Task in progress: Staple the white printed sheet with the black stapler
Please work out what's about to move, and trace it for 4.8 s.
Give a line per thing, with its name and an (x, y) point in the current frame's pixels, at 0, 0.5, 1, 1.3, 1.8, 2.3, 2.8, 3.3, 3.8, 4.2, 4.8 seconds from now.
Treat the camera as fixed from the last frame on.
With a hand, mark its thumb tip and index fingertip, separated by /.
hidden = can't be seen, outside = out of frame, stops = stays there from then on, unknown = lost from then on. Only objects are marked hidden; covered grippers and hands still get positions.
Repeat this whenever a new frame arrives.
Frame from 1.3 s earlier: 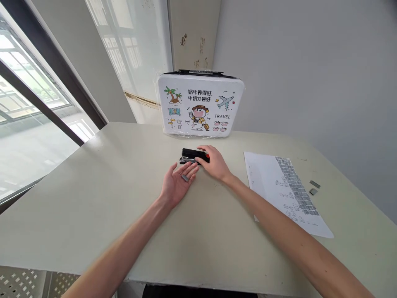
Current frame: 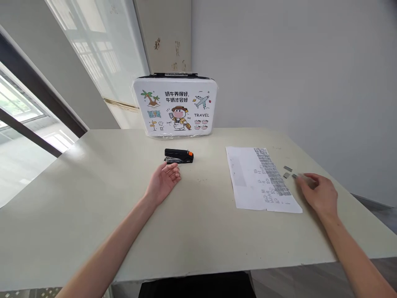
black stapler: (179, 156) (179, 156) (179, 156) (179, 156) (179, 156) (179, 156) (179, 156) (179, 156) (187, 157) (229, 165) (236, 185)
white printed sheet: (259, 178) (259, 178) (259, 178) (259, 178) (259, 178) (259, 179) (239, 201) (193, 226) (186, 220) (175, 214) (172, 207)
left hand: (169, 163)/(176, 165) (172, 164)/(166, 175) (177, 166)/(170, 174) (177, 167)/(172, 173) (176, 169)/(172, 173) (177, 169)/(173, 173) (182, 171)/(180, 180) (189, 191)/(194, 182) (193, 195)/(202, 186) (186, 187)/(197, 179) (197, 199)/(190, 167)
right hand: (300, 179)/(302, 180) (242, 166)/(241, 159) (215, 188)/(208, 189) (216, 187)/(209, 188) (217, 186)/(210, 188) (233, 170)/(235, 161) (217, 194)/(224, 178) (192, 166)/(191, 149) (190, 160)/(191, 154) (231, 169)/(233, 163) (239, 187)/(238, 182)

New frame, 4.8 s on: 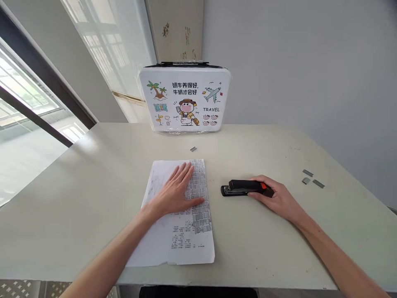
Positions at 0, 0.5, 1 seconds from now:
left hand: (202, 200)/(196, 165) (198, 190)/(196, 165) (198, 185)/(200, 170)
right hand: (250, 191)/(249, 185) (257, 184)/(250, 182) (265, 176)/(253, 177)

